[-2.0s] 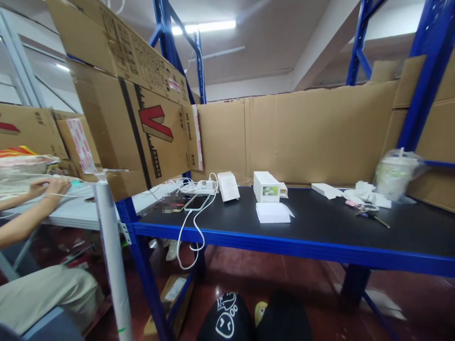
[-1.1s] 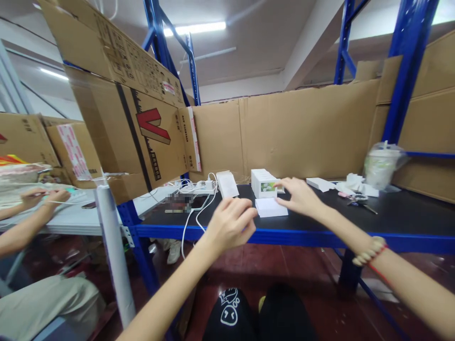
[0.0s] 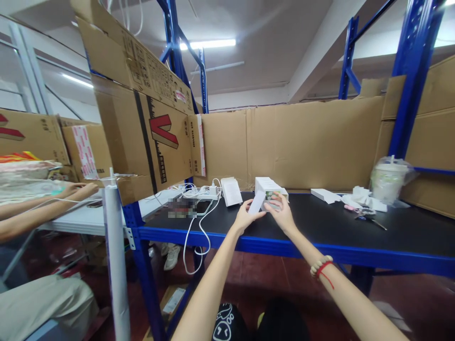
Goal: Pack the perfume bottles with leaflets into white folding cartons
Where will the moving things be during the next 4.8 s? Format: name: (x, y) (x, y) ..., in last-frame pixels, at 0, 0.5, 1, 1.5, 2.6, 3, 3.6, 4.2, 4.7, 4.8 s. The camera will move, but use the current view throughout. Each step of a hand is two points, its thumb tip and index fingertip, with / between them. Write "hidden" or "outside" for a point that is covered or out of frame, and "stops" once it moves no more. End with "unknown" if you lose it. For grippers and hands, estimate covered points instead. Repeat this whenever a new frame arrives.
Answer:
left hand: (265, 213)/(254, 200) (266, 213)/(264, 207) (253, 197)/(253, 200) (251, 201)/(251, 199) (251, 199)/(252, 199) (248, 197)/(251, 203) (251, 199)/(250, 197) stops
right hand: (264, 202)/(270, 192) (261, 206)/(266, 194) (258, 215)/(264, 194) (263, 215)/(261, 194) (266, 201)/(263, 197) (252, 216)/(259, 196) (254, 212)/(263, 194) stops

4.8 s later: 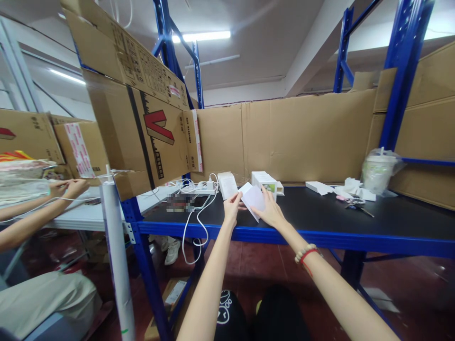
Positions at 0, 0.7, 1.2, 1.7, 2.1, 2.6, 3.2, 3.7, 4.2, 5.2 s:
white folding carton: (253, 200) (258, 204) (260, 206) (261, 203) (259, 205) (256, 196) stops
left hand: (244, 191)/(243, 192) (249, 194)/(253, 193) (253, 198)/(254, 194) (258, 200)/(255, 198) (256, 197)/(250, 199) (249, 194)/(248, 193) (253, 199)/(252, 197) (255, 201)/(256, 196) stops
right hand: (251, 207)/(258, 184) (253, 204)/(253, 191) (258, 199)/(258, 193) (255, 202)/(258, 193) (261, 197)/(259, 191) (253, 206)/(257, 184) stops

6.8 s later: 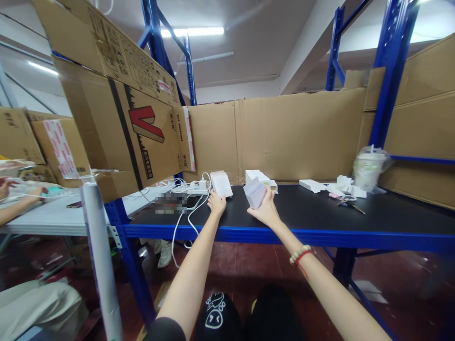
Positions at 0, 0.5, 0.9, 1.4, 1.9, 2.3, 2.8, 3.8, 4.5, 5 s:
white folding carton: (256, 194) (255, 193) (257, 192) (267, 192) (265, 194) (267, 195) (269, 192) (272, 192) (271, 192) (264, 192)
white folded paper insert: (221, 185) (231, 184) (237, 190) (240, 187) (247, 189) (250, 193) (254, 194) (254, 195) (254, 196) (252, 198)
left hand: (222, 196)/(214, 188) (227, 194)/(220, 182) (233, 199)/(233, 189) (237, 202)/(243, 189) (238, 202)/(245, 194) (238, 205)/(245, 198) (249, 208)/(251, 202) stops
right hand: (249, 209)/(262, 184) (249, 209)/(260, 186) (247, 205)/(261, 185) (258, 194)/(263, 190) (259, 193)/(260, 189) (266, 191)/(259, 191) (260, 189)/(262, 186) (270, 186)/(267, 185) (261, 189)/(270, 183) (253, 193)/(261, 184)

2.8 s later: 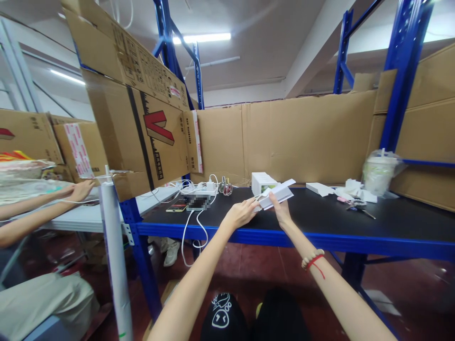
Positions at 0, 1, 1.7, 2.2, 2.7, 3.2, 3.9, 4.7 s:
white folding carton: (277, 195) (279, 195) (278, 195) (271, 195) (266, 194) (261, 192) (253, 198) (252, 200)
left hand: (256, 211)/(258, 204) (256, 211)/(259, 205) (258, 211)/(260, 206) (258, 211)/(260, 205) (258, 209)/(258, 200) (253, 203)/(253, 193) (246, 199)/(249, 189) (243, 198)/(243, 192)
right hand: (268, 192)/(270, 189) (277, 189)/(274, 188) (269, 192)/(277, 186) (261, 196)/(268, 187) (259, 197)/(267, 192) (254, 201)/(261, 191) (255, 204)/(257, 190) (254, 206)/(256, 189)

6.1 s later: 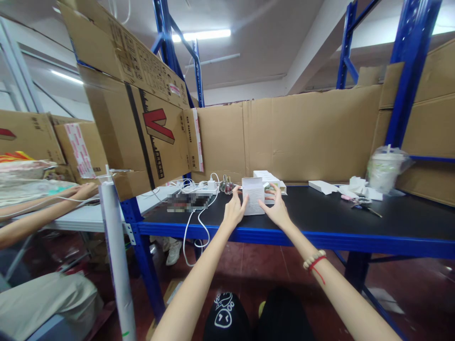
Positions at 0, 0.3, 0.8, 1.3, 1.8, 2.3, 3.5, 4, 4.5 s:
white folding carton: (254, 198) (254, 199) (254, 197) (265, 190) (275, 189) (263, 192) (248, 197) (241, 199) (243, 198)
left hand: (245, 197)/(241, 188) (245, 196)/(237, 182) (246, 197)/(246, 197) (242, 196)/(246, 198) (242, 197)/(246, 199) (243, 198)/(245, 205) (232, 191)/(230, 185) unknown
right hand: (258, 201)/(267, 184) (257, 203)/(263, 187) (257, 206)/(260, 198) (271, 190)/(265, 194) (270, 194)/(263, 198) (272, 191)/(262, 193) (251, 212)/(248, 199) (244, 211)/(240, 201) (245, 209)/(243, 203)

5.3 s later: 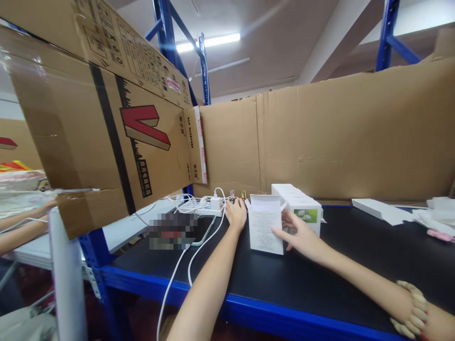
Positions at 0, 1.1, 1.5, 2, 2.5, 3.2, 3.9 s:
white folding carton: (266, 227) (268, 224) (272, 223) (276, 224) stops
green glass perfume bottle: (232, 200) (239, 201) (239, 201) (233, 190) (257, 188) (272, 194) (274, 201)
left hand: (239, 201)/(239, 201) (247, 202)/(247, 205) (243, 203)/(246, 201) (229, 192)/(233, 183) (247, 181)/(254, 179) (265, 188)/(266, 174) (266, 192)/(267, 179)
right hand: (271, 229)/(269, 216) (275, 225)/(276, 200) (278, 222)/(276, 197) (281, 221)/(285, 208) (280, 222)/(277, 201) (279, 224)/(277, 199) (279, 224)/(278, 206)

